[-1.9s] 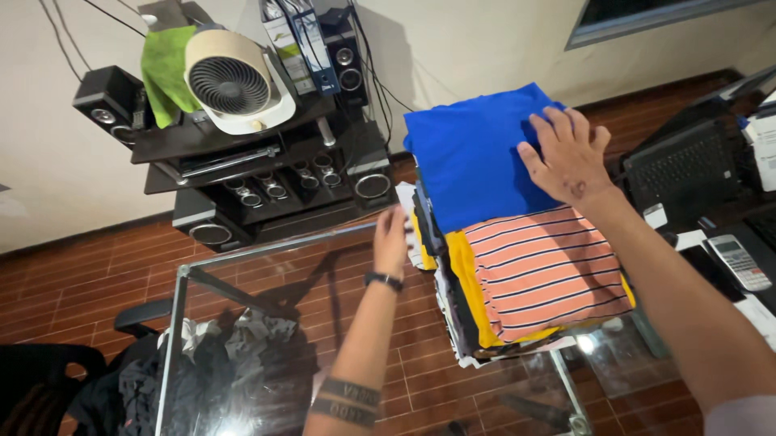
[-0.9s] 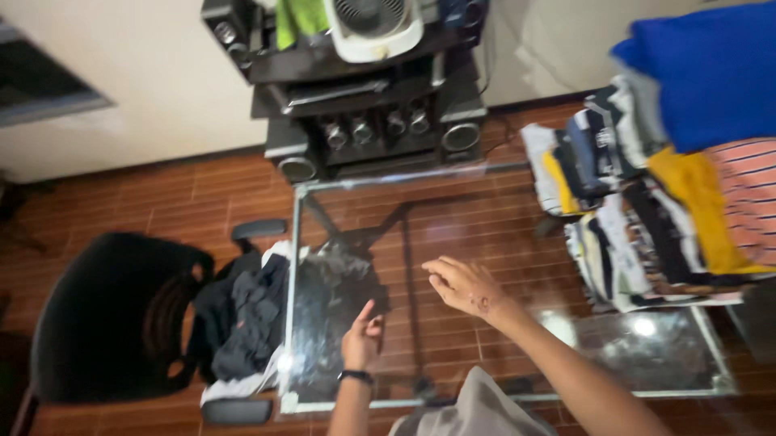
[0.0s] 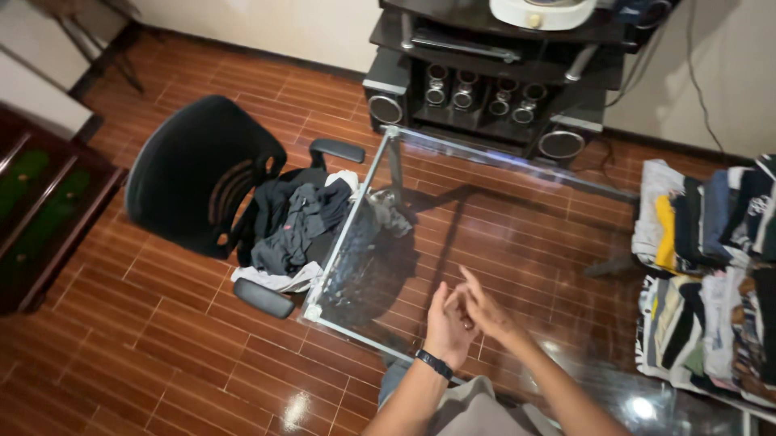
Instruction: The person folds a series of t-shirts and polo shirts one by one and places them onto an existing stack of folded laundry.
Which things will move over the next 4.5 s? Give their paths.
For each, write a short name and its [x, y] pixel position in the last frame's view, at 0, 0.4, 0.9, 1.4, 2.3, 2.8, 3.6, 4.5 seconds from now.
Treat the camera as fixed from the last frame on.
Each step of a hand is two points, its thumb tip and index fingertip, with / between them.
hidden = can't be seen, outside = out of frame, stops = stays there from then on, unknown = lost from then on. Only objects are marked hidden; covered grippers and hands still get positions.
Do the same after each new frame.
dark navy polo shirt with white collar: [331, 207] [331, 207] [331, 207] [339, 213] [314, 212] [349, 216] [471, 265] [487, 259]
left hand: [444, 285]/[471, 293] [413, 265]/[418, 264] [339, 242]/[336, 236] [358, 248]/[356, 248] [311, 239]/[311, 228] [347, 228]/[346, 214] [468, 266]/[478, 244] [447, 240]/[463, 201]
right hand: [464, 290]/[456, 270] [439, 272]/[435, 267] [390, 259]/[389, 258] [413, 283]/[414, 275] [411, 269]/[412, 269] [378, 261]/[397, 223] [478, 273]/[472, 234] [571, 245]/[552, 236]

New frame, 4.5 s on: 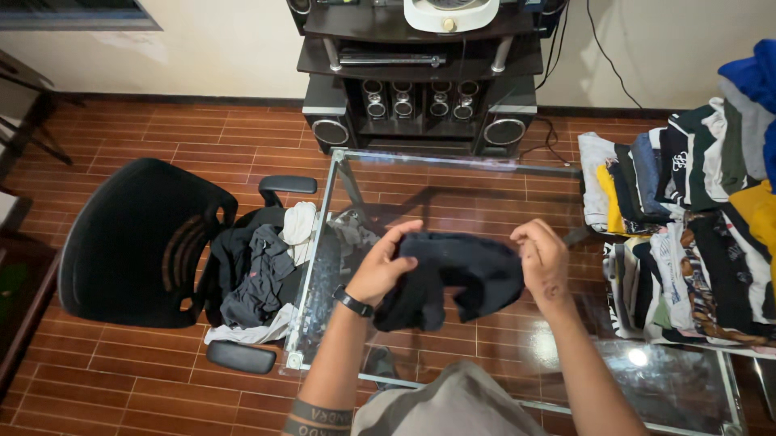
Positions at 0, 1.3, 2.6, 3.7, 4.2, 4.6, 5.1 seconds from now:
dark navy polo shirt with white collar: [455, 272] [463, 264] [463, 284] [468, 285] [511, 275] [470, 256] [520, 110]
left hand: [412, 263]/[419, 221] [348, 227]/[340, 207] [421, 290]/[422, 285] [475, 304]/[472, 281] [459, 299]/[450, 294] [378, 248]/[381, 244] [346, 106]/[348, 93]
right hand: [529, 240]/[510, 235] [559, 259]/[578, 258] [524, 261]/[537, 214] [498, 293]/[482, 272] [596, 255]/[571, 230] [580, 188]/[567, 167] [713, 53]/[713, 32]

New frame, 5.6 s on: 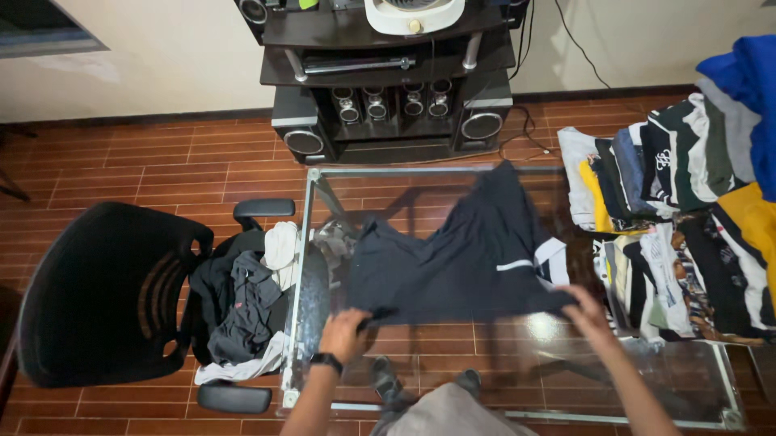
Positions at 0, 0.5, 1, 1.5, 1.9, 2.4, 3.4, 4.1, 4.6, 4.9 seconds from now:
dark navy polo shirt with white collar: [461, 264] [451, 249] [461, 147] [437, 241] [435, 249] [438, 261] [437, 268] [435, 253] [435, 245] [442, 253]
left hand: [359, 329]/[369, 317] [324, 235]/[325, 237] [280, 143]/[274, 136] [328, 318]/[333, 307] [342, 330]/[339, 311] [354, 337]/[333, 301] [337, 344]/[326, 354] [319, 299]/[310, 302] [348, 301]/[326, 281] [351, 308]/[326, 281]
right hand: [569, 310]/[562, 286] [565, 217]/[562, 203] [662, 132]/[664, 103] [566, 314]/[558, 304] [544, 316]/[545, 308] [521, 339]/[546, 309] [530, 373]/[532, 341] [551, 287]/[541, 278] [525, 290]/[530, 270] [534, 297]/[542, 277]

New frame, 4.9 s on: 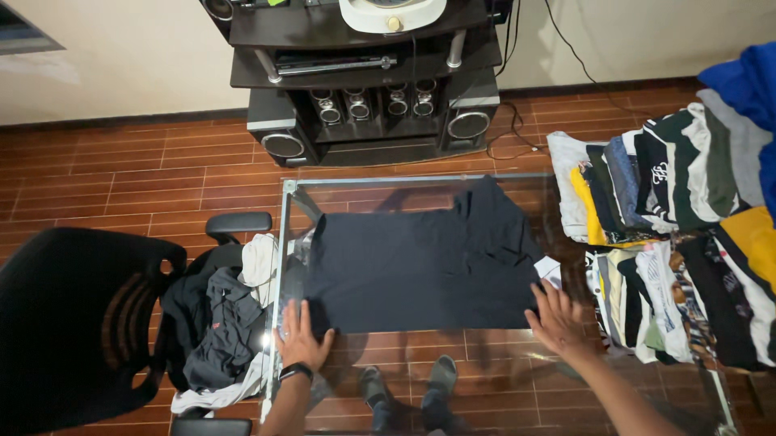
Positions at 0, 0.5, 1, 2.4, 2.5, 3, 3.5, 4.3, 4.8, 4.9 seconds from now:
dark navy polo shirt with white collar: [424, 269] [424, 269] [424, 269] [427, 291] [429, 292] [429, 292] [435, 291] [465, 286] [509, 289] [511, 286]
left hand: [333, 332]/[304, 303] [338, 320]/[326, 291] [332, 286]/[320, 269] [315, 303]/[306, 279] [336, 292]/[323, 269] [335, 290]/[304, 277] [336, 296]/[319, 287] [404, 290]/[377, 282] [492, 288]/[470, 255] [528, 293]/[506, 257]
right hand: [524, 314]/[532, 291] [494, 290]/[494, 264] [507, 229]/[513, 210] [535, 305]/[540, 285] [514, 286]/[522, 262] [499, 296]/[518, 264] [480, 359]/[479, 338] [523, 347]/[524, 326] [543, 339]/[539, 327] [550, 341]/[545, 334]

